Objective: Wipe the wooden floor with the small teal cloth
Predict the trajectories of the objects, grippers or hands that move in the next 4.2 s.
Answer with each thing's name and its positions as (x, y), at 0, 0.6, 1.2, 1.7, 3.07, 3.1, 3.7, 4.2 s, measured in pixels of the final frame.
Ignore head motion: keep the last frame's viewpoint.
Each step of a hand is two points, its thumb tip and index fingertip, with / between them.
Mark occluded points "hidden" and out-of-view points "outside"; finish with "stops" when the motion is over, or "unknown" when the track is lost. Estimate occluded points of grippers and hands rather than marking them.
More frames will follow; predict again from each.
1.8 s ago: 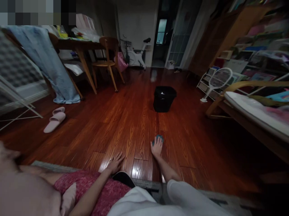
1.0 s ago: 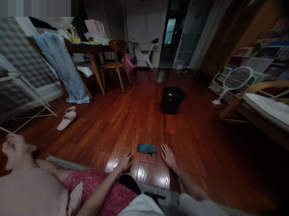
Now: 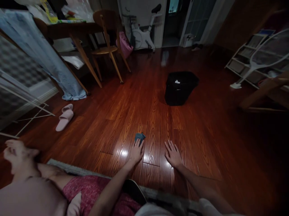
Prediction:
small teal cloth: (140, 139) (137, 148) (111, 147) (139, 147) (113, 143) (113, 142) (146, 146) (102, 147)
left hand: (142, 150)/(142, 140) (144, 162)/(142, 149) (122, 150)/(116, 143) (142, 160)/(142, 148) (119, 151)/(115, 144) (120, 151)/(116, 144) (145, 159)/(146, 150) (110, 151)/(105, 147)

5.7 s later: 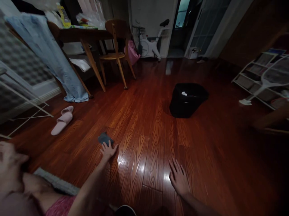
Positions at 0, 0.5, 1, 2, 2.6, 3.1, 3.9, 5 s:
small teal cloth: (105, 139) (153, 137) (146, 143) (126, 152) (142, 144) (131, 142) (132, 156) (129, 156)
left hand: (117, 145)/(108, 141) (157, 153)/(154, 142) (145, 156)/(147, 148) (135, 160)/(132, 150) (152, 157)/(150, 145) (136, 150)/(135, 142) (138, 169)/(137, 157) (134, 170)/(134, 157)
right hand: (171, 172)/(169, 160) (171, 173)/(169, 160) (171, 171)/(169, 160) (171, 170)/(169, 159) (170, 171)/(169, 160) (171, 171)/(169, 159) (171, 167)/(168, 156) (169, 166)/(169, 156)

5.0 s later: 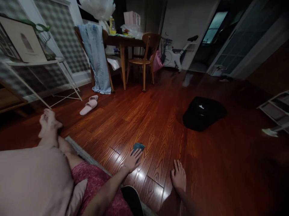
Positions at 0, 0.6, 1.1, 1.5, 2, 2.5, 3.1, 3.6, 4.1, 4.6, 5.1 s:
small teal cloth: (138, 149) (118, 145) (147, 156) (105, 148) (155, 170) (117, 145) (143, 156) (124, 146) (143, 157) (127, 147) (134, 148)
left hand: (140, 162)/(142, 152) (128, 153)/(125, 145) (146, 171)/(151, 161) (117, 150)/(111, 144) (154, 190)/(160, 177) (125, 152)/(123, 144) (144, 172)/(147, 160) (131, 156)/(130, 147) (143, 174)/(147, 160) (134, 160)/(134, 149) (138, 161)/(139, 151)

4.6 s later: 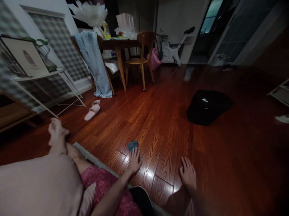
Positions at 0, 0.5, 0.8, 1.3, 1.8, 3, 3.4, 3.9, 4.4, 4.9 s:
small teal cloth: (133, 149) (140, 149) (114, 151) (137, 150) (123, 152) (153, 160) (154, 162) (153, 155) (208, 186) (212, 184)
left hand: (141, 161)/(140, 150) (145, 161)/(145, 151) (126, 153)/(120, 148) (143, 161)/(141, 150) (134, 157)/(129, 150) (158, 178)/(157, 162) (144, 169)/(144, 156) (138, 175)/(141, 161) (137, 174)/(139, 161) (138, 174)/(143, 165)
right hand: (182, 167)/(182, 158) (182, 168)/(182, 158) (182, 167)/(182, 158) (182, 167)/(182, 158) (182, 167)/(182, 157) (182, 167)/(182, 157) (181, 166)/(181, 157) (149, 163)/(149, 153) (193, 185)/(200, 178) (205, 186)/(206, 176)

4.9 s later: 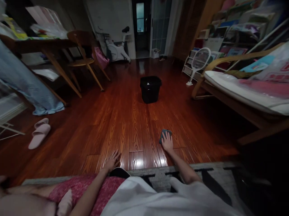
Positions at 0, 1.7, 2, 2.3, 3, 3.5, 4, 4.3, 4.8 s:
small teal cloth: (166, 136) (172, 136) (154, 139) (155, 144) (145, 147) (143, 135) (140, 144) (134, 135) (132, 145)
right hand: (162, 139)/(162, 133) (164, 138)/(167, 134) (150, 145)/(151, 139) (152, 151)/(151, 143) (142, 156)/(140, 147) (138, 141)/(138, 135) (136, 153)/(135, 145) (129, 143)/(130, 136) (129, 154)/(127, 146)

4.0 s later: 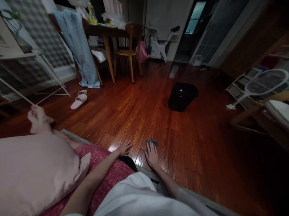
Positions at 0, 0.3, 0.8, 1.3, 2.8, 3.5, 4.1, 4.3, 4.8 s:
small teal cloth: (152, 145) (149, 135) (144, 143) (145, 138) (152, 136) (160, 139) (148, 149) (162, 144) (148, 145)
right hand: (145, 151)/(147, 144) (142, 139)/(145, 133) (138, 149)/(139, 141) (141, 145)/(142, 137) (147, 141)/(149, 134) (156, 144)/(156, 138) (147, 157)/(144, 149) (158, 150)/(157, 143) (144, 152)/(144, 144)

